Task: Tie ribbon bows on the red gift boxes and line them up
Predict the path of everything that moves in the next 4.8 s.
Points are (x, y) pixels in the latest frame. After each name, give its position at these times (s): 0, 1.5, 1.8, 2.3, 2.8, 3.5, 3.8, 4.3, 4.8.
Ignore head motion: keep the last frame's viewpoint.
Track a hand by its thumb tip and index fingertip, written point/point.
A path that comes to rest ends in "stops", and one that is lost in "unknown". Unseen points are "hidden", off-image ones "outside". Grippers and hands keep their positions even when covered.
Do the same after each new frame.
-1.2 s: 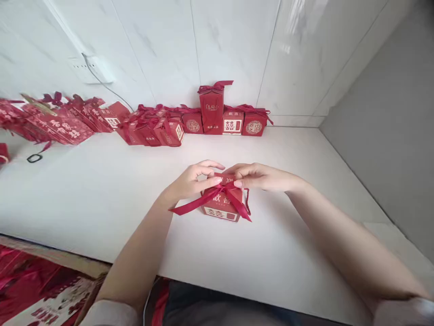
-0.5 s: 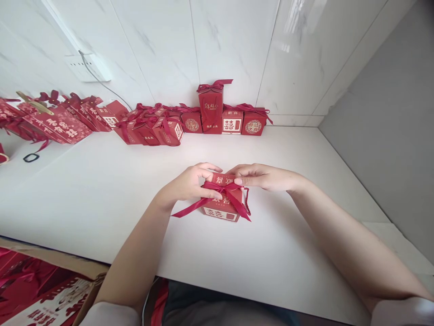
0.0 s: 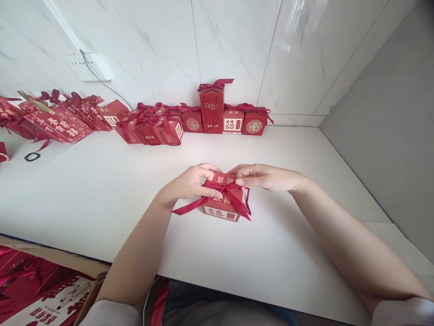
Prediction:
red gift box with ribbon bow: (223, 197) (225, 194) (225, 194) (224, 195) (223, 195) (221, 165) (221, 168) (223, 165) (224, 161)
left hand: (225, 197)/(223, 191) (219, 173)/(214, 185) (228, 176)/(225, 178) (228, 186)/(224, 187) (203, 216)/(218, 161) (216, 183)/(211, 153) (217, 183)/(210, 149) (217, 181)/(215, 157) (211, 172)/(212, 157)
right hand: (238, 184)/(238, 191) (236, 172)/(230, 182) (236, 169)/(225, 179) (236, 162)/(234, 181) (241, 156)/(238, 168) (241, 175)/(234, 150) (230, 184)/(235, 146) (233, 185)/(232, 154) (232, 175)/(228, 159)

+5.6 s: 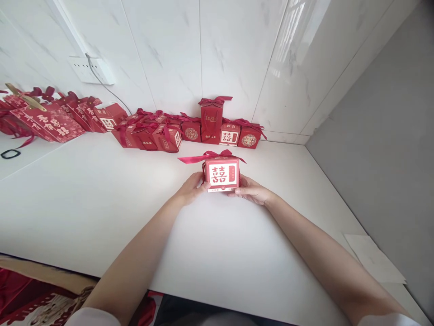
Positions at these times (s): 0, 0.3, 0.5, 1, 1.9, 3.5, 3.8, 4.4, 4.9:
left hand: (213, 182)/(215, 179) (207, 172)/(218, 176) (207, 172)/(218, 177) (208, 172)/(218, 175) (208, 173)/(215, 180) (209, 173)/(217, 180) (214, 185)/(214, 178) (210, 177)/(204, 182) (219, 180)/(207, 166)
right hand: (234, 191)/(224, 174) (230, 184)/(224, 172) (231, 183)/(225, 172) (231, 183)/(225, 172) (231, 183)/(225, 172) (231, 183)/(225, 173) (232, 183)/(226, 173) (235, 173)/(226, 175) (222, 190)/(235, 160)

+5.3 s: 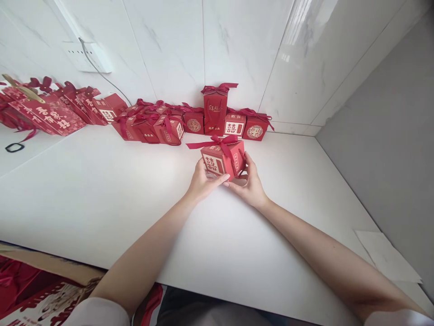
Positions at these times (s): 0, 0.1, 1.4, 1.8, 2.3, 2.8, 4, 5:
red gift box with ribbon bow: (223, 159) (220, 159) (223, 161) (224, 161) (224, 157) (222, 157) (222, 156) (219, 152)
left hand: (227, 174)/(213, 157) (224, 171)/(210, 155) (215, 168)/(207, 152) (220, 173)/(208, 151) (208, 160)/(220, 165) (210, 160)/(208, 156) (211, 161)/(218, 164) (197, 155)/(215, 164)
right hand: (225, 185)/(246, 150) (227, 183)/(243, 152) (231, 175)/(232, 163) (235, 171)/(233, 166) (236, 171)/(234, 156) (238, 168)/(235, 157) (236, 172)/(234, 156) (239, 168)/(236, 154)

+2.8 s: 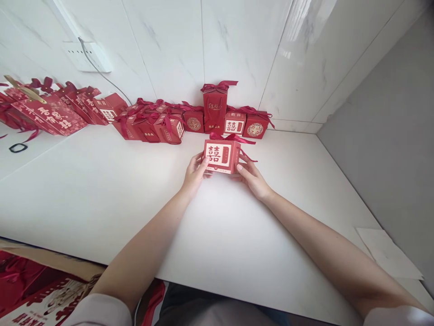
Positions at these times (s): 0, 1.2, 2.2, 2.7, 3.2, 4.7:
red gift box with ribbon bow: (222, 155) (222, 154) (218, 150) (219, 156) (221, 155) (209, 177)
left hand: (209, 158)/(208, 154) (210, 160)/(218, 162) (196, 154)/(215, 163) (197, 154)/(214, 158) (200, 162)/(210, 159) (174, 157)/(176, 152)
right hand: (238, 166)/(235, 155) (235, 170)/(234, 154) (238, 166)/(235, 152) (238, 169)/(237, 153) (236, 173)/(239, 163) (241, 164)/(233, 161)

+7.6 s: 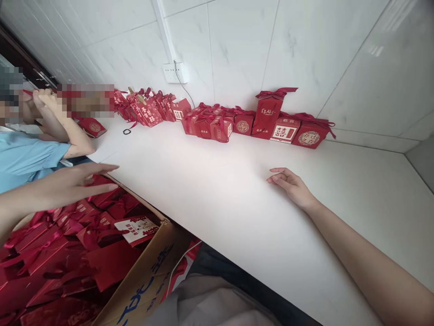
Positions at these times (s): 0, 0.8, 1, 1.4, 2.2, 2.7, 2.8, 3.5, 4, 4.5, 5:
red gift box with ribbon bow: (221, 129) (221, 124) (221, 125) (258, 155) (306, 233) (297, 217) (291, 207) (276, 192) (284, 191) (279, 189) (279, 186)
left hand: (118, 183)/(119, 167) (233, 127)/(219, 115) (233, 126)/(219, 115) (250, 165)/(262, 137) (275, 175)/(275, 175) (273, 163)/(271, 170) (271, 159)/(272, 168) (268, 181)/(266, 181) (271, 185)/(270, 181) (262, 181)/(263, 179) (269, 178)/(273, 181)
right hand: (275, 176)/(272, 172) (272, 173)/(269, 169) (270, 173)/(267, 169) (297, 158)/(291, 160) (304, 206)/(293, 209) (295, 194)/(292, 198) (297, 182)/(293, 187) (308, 165)/(301, 167) (308, 169)/(299, 168) (311, 218)/(307, 226) (289, 174)/(284, 177)

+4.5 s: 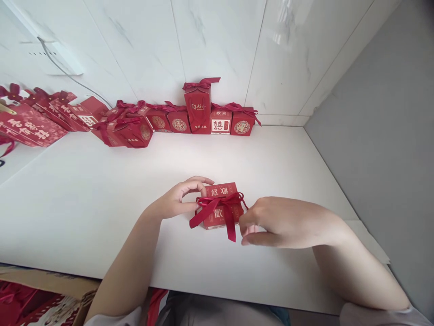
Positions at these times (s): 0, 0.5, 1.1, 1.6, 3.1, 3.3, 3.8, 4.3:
red gift box with ribbon bow: (221, 206) (219, 205) (217, 205) (212, 200) (213, 203) (213, 202) (209, 202) (209, 203)
left hand: (201, 205)/(202, 202) (207, 201)/(212, 202) (211, 185)/(226, 184) (192, 168)/(207, 171) (197, 186)/(195, 196) (202, 195)/(192, 205) (194, 191)/(187, 200) (142, 176)/(135, 195)
right hand: (248, 240)/(247, 247) (222, 195)/(219, 198) (226, 228)/(236, 242) (243, 238)/(247, 256) (248, 211)/(245, 206) (241, 204)/(242, 209) (249, 208)/(254, 203) (279, 197)/(278, 201)

